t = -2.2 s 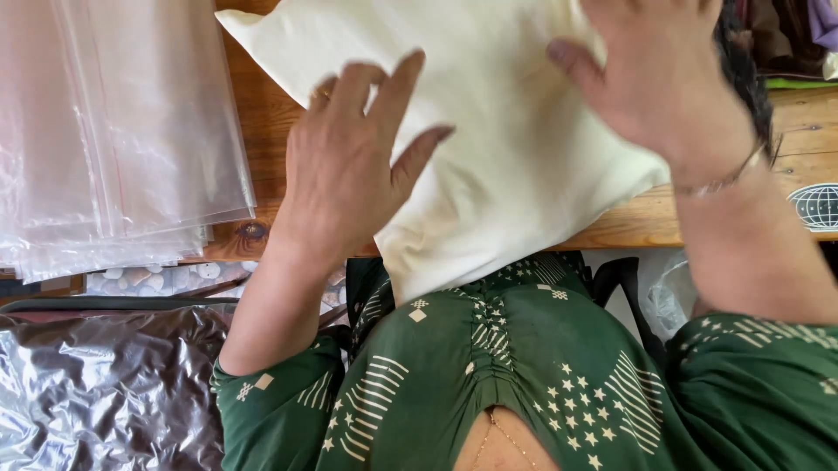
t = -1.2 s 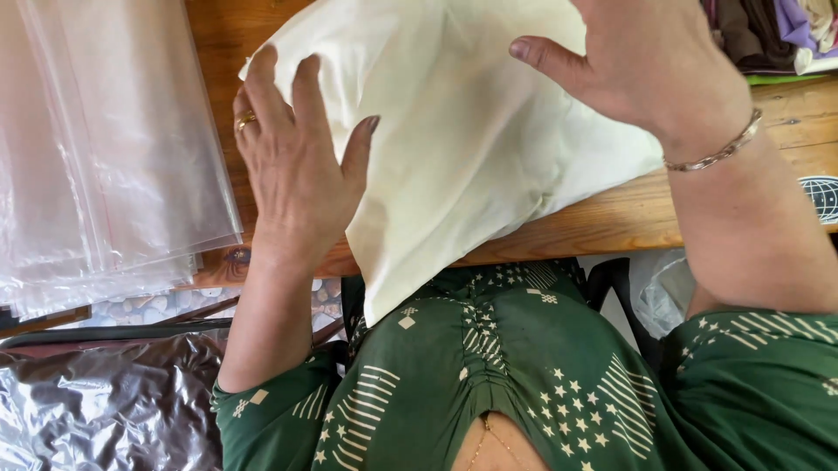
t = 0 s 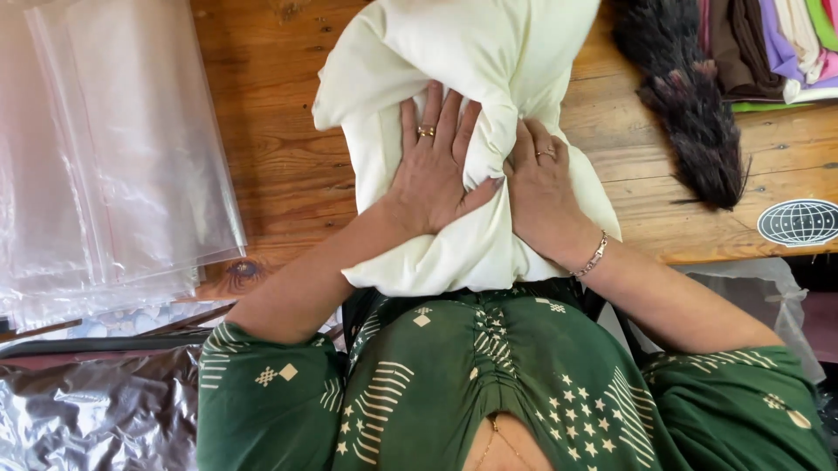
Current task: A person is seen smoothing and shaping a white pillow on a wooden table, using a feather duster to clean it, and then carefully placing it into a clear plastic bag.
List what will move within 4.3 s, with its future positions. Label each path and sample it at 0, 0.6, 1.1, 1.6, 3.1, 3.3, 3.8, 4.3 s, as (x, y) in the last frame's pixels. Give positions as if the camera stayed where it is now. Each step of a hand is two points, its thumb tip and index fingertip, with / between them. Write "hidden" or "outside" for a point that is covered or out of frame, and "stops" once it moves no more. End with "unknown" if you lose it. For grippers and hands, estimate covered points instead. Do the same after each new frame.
white pillow: (471, 137) (462, 132) (469, 104) (461, 135) (444, 109) (443, 102) (457, 86) (444, 118)
left hand: (499, 180)/(472, 102) (437, 222)/(427, 118) (447, 172)/(441, 125) (443, 98)/(408, 15) (413, 78)/outside (425, 213)/(413, 102) (424, 180)/(423, 139) (462, 166)/(444, 90)
right hand: (495, 174)/(493, 139) (561, 228)/(548, 118) (504, 165)/(503, 141) (526, 137)/outside (517, 87)/outside (524, 214)/(518, 97) (535, 165)/(529, 135) (484, 182)/(474, 116)

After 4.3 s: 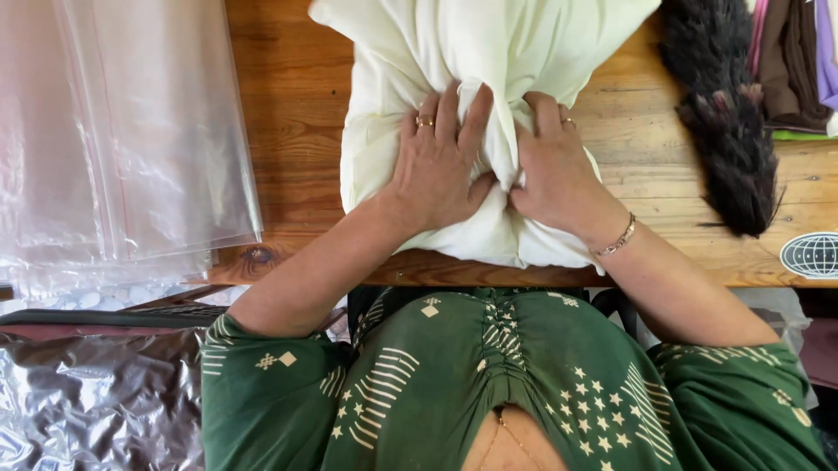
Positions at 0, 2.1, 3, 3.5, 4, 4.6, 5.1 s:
white pillow: (482, 118) (597, 64) (494, 161) (491, 151) (508, 134) (513, 159) (477, 145)
right hand: (514, 187)/(513, 119) (746, 251)/(758, 199) (529, 183)/(543, 93) (594, 214)/(589, 206) unknown

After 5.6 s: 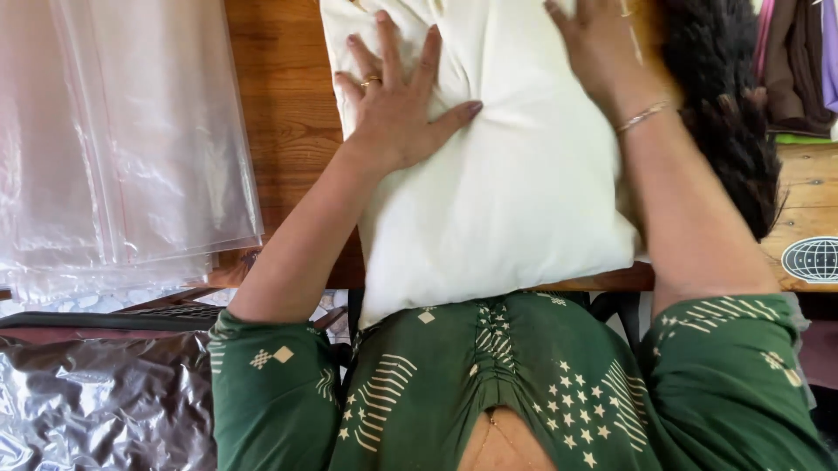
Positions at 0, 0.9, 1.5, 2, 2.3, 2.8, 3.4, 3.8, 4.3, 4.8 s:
white pillow: (487, 144) (526, 167) (527, 148) (501, 154) (503, 158) (505, 154) (502, 167) (507, 166) (513, 165) (514, 163)
left hand: (480, 106)/(431, 26) (476, 118)/(428, 111) (409, 66)/(385, 87) (453, 125)/(419, 81) (497, 135)/(482, 77) (508, 133)/(492, 71) (461, 161)/(436, 161) (491, 168)/(470, 85) (538, 187)/(514, 124) (495, 133)/(480, 95)
right hand: (549, 3)/outside (585, 50)/(603, 7) (690, 115)/(688, 101) unknown

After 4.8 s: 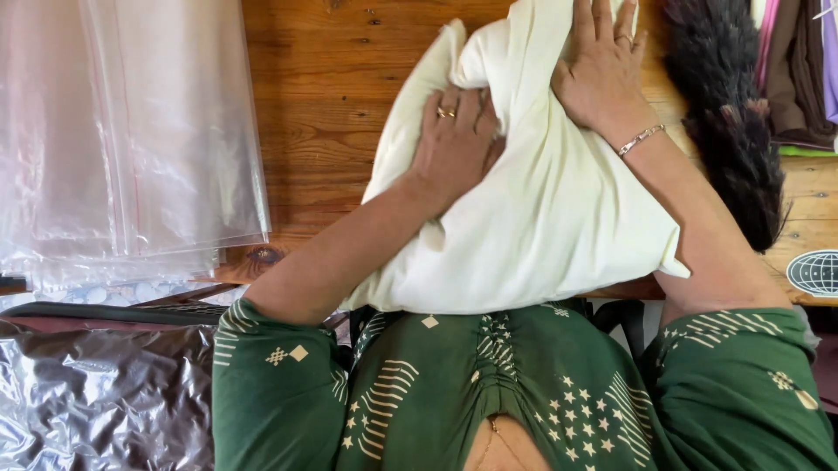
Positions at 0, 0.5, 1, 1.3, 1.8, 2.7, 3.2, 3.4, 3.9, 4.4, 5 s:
white pillow: (517, 164) (508, 160) (506, 153) (518, 143) (526, 114) (535, 122) (515, 100) (516, 113) (528, 171) (511, 132) (518, 161)
left hand: (498, 132)/(484, 95) (484, 112)/(487, 53) (414, 81)/(413, 39) (484, 184)/(453, 94) (477, 132)/(457, 112) (448, 180)/(447, 165) (517, 70)/(499, 11) (514, 91)/(503, 46) (544, 113)/(527, 37) (548, 142)/(544, 75) (507, 105)/(493, 41)
right hand: (558, 67)/(570, 2) (553, 97)/(579, 63) (621, 78)/(628, 43) (571, 221)/(607, 138) (593, 157)/(603, 107) (639, 195)/(653, 197) (534, 76)/(570, 11) (537, 106)/(561, 70) (605, 110)/(631, 45) (547, 93)/(574, 40) (584, 96)/(603, 51)

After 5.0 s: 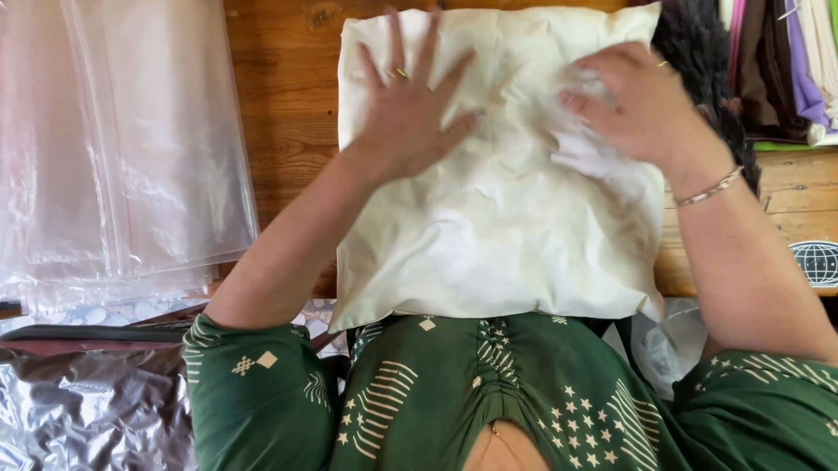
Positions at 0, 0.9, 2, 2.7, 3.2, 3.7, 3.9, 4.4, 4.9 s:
white pillow: (500, 164) (485, 146) (500, 157) (506, 155) (507, 150) (484, 155) (449, 147) (461, 138) (482, 141)
left hand: (484, 110)/(469, 49) (451, 58)/outside (505, 112)/(482, 61) (467, 93)/(445, 71) (406, 55)/(383, 53) (450, 128)/(389, 50) (450, 119)/(406, 61) (476, 127)/(444, 72) (472, 127)/(435, 88)
right hand: (560, 97)/(577, 53) (583, 28)/(617, 18) (601, 19)/(614, 15) (602, 27)/(639, 17) (650, 149)/(647, 138) (581, 39)/(604, 21) (479, 75)/(506, 51) (563, 60)/(561, 33) (585, 51)/(610, 34)

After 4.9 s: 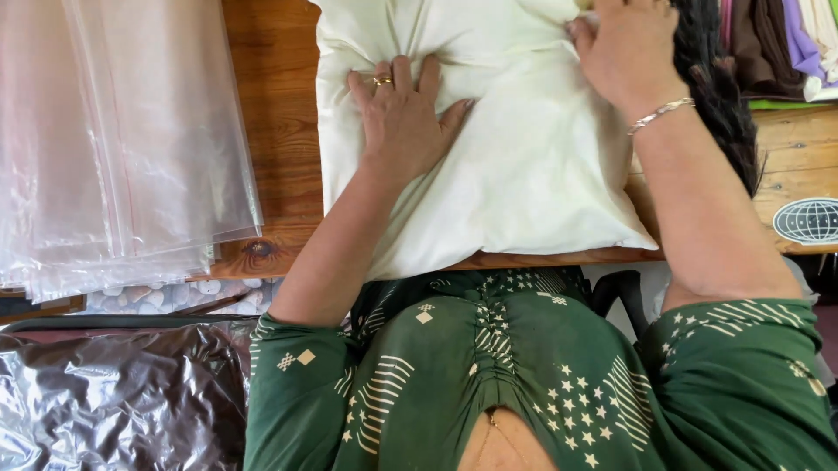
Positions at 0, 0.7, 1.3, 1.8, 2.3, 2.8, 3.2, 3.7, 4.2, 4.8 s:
white pillow: (478, 111) (478, 124) (474, 113) (474, 113) (474, 113) (460, 106) (454, 92) (488, 131) (489, 137) (489, 137)
dark feather duster: (717, 81) (717, 81) (730, 47) (554, 21) (564, 30) (607, 39) (525, 146) (436, 263) (529, 58) (372, 134)
left hand: (468, 97)/(430, 62) (466, 122)/(434, 49) (522, 146)/(511, 67) (460, 94)/(424, 30) (467, 99)/(431, 37) (530, 133)/(464, 68) (420, 112)/(460, 96) (530, 199)/(512, 113) (526, 180)/(502, 101) (508, 227)/(475, 143)
right hand: (576, 23)/(599, 6) (581, 145)/(584, 140) (736, 109)/(752, 94) (644, 73)/(629, 43) (631, 108)/(630, 75) (578, 143)/(603, 103) (565, 222)/(575, 198) (551, 242)/(511, 228) (637, 137)/(608, 90) (541, 141)/(485, 116)

